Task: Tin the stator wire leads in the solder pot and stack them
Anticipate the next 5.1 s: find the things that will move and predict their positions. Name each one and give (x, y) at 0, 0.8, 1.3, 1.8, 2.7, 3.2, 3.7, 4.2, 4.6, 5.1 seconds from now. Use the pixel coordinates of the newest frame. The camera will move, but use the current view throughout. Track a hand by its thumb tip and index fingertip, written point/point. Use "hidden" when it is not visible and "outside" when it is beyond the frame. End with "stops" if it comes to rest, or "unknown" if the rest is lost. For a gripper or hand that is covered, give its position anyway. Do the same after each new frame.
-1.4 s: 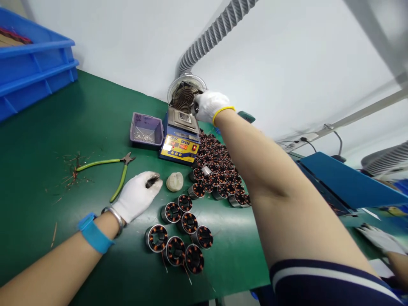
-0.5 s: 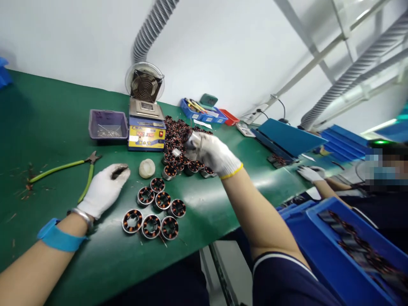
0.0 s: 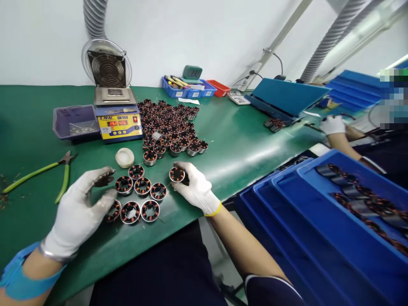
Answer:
copper-wound stator: (178, 175) (175, 181) (154, 199) (153, 201) (153, 203) hidden hidden hidden hidden hidden
bunch of copper-wound stators: (136, 196) (141, 196) (139, 200) (137, 202) (133, 207) (101, 203) outside outside outside outside
left hand: (111, 187)/(108, 172) (135, 226)/(135, 179) (138, 217)/(139, 176) (136, 226)/(139, 182) (133, 246)/(129, 200) (120, 219)/(119, 216) outside outside outside outside
right hand: (175, 183)/(174, 164) (171, 209)/(166, 165) (153, 229)/(139, 182) (148, 232)/(144, 185) (149, 213)/(140, 192) unknown

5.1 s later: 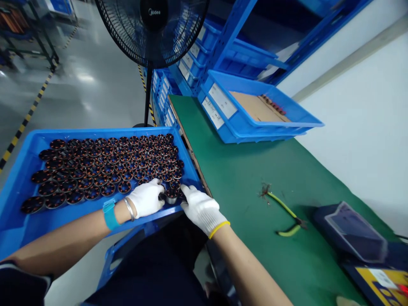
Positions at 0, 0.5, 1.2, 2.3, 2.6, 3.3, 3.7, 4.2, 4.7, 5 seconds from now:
copper-wound stator: hidden (168, 200) (189, 231) (183, 239) stops
bunch of copper-wound stators: (170, 192) (156, 194) (175, 192) (187, 189) (187, 192) (186, 193) (187, 189) (190, 186) (182, 191) (179, 186)
copper-wound stator: hidden hidden hidden hidden hidden hidden (173, 195) (173, 199) (154, 203) (159, 204)
left hand: (163, 201)/(162, 198) (150, 205)/(144, 202) (168, 199)/(161, 195) (182, 197)/(178, 189) (180, 198)/(184, 187) (179, 196)/(184, 182) (183, 201)/(173, 196) (191, 196)/(186, 184) (174, 200)/(168, 197) (180, 200)/(176, 197)
right hand: (184, 202)/(181, 187) (174, 205)/(174, 193) (202, 229)/(191, 218) (209, 249)/(203, 242) (208, 249)/(203, 244) (208, 249)/(203, 244) (207, 249)/(202, 244) (207, 247)/(202, 243) (203, 242)/(195, 234) (204, 242)/(194, 232)

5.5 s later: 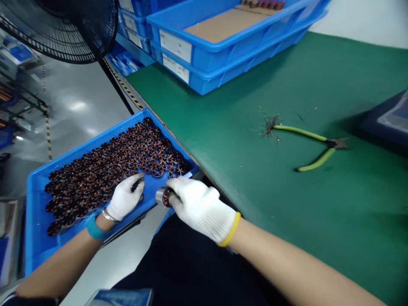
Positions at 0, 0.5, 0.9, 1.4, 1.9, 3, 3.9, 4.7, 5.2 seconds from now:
copper-wound stator: (164, 197) (164, 180) (162, 184) (162, 184) (162, 184) (162, 184) hidden hidden hidden
copper-wound stator: (136, 185) (143, 185) (122, 200) (117, 197) (105, 207) hidden hidden hidden hidden
left hand: (144, 181)/(145, 174) (149, 182)/(151, 176) (135, 197)/(133, 194) (126, 198)/(125, 193) (109, 206)/(115, 206) (127, 196)/(122, 190) (158, 192)/(149, 193) (195, 195)/(188, 171) (190, 189)/(182, 169)
right hand: (171, 194)/(168, 190) (163, 170)/(165, 168) (164, 178)/(161, 175) (123, 195)/(122, 189) (108, 212)/(107, 197) (193, 223)/(178, 213) (235, 276)/(218, 253) (322, 305)/(303, 275) (318, 299)/(301, 263)

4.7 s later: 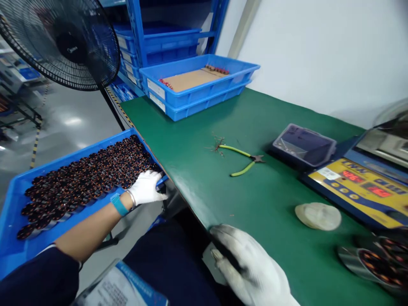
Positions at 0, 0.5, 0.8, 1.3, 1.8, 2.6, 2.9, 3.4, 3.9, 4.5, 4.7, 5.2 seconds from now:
copper-wound stator: (360, 262) (360, 262) (360, 262) (360, 262) (360, 262) (294, 248) (282, 230) (284, 241) (281, 241) (305, 259) (309, 252) (304, 240)
left hand: (166, 196)/(162, 177) (162, 192)/(159, 176) (155, 191)/(148, 180) (146, 194)/(140, 192) (215, 242)/(236, 246) unknown
right hand: (223, 251)/(217, 234) (223, 249)/(218, 229) (224, 250)/(218, 230) (225, 249)/(219, 230) outside (336, 271)/(351, 259) (326, 270)/(309, 264) (363, 246)/(356, 250) (358, 253)/(342, 249) outside outside outside

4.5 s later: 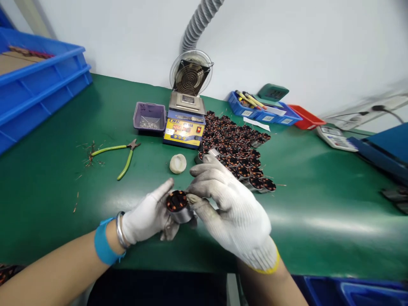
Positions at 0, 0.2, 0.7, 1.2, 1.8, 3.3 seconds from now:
copper-wound stator: (179, 207) (178, 200) (177, 191) (175, 197) (186, 191) (195, 167)
left hand: (176, 179)/(183, 202) (164, 172)/(172, 179) (179, 184)/(180, 185) (181, 195)/(177, 174) (171, 193)/(165, 207) (178, 185)/(170, 156)
right hand: (192, 193)/(191, 197) (194, 193)/(190, 198) (231, 179)/(229, 184) (174, 203)/(176, 178) (189, 197)/(186, 174) (188, 175)/(192, 158)

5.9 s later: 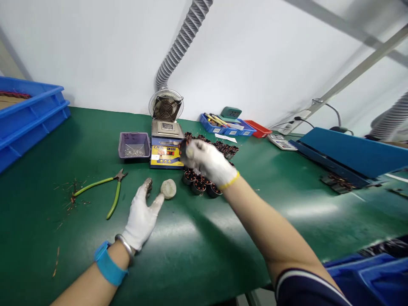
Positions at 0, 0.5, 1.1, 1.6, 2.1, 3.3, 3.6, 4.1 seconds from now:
copper-wound stator: (186, 150) (170, 233) stops
thin metal scraper: hidden hidden (176, 136) (179, 124) (177, 123) stops
left hand: (160, 192)/(151, 180) (150, 186)/(145, 179) (156, 188)/(148, 180) stops
right hand: (181, 151)/(182, 146) (179, 227)/(179, 187) (185, 141)/(179, 135) (181, 125)/(183, 123) (181, 125)/(178, 122) (178, 124)/(174, 121) (181, 126)/(176, 122) (181, 127)/(176, 123)

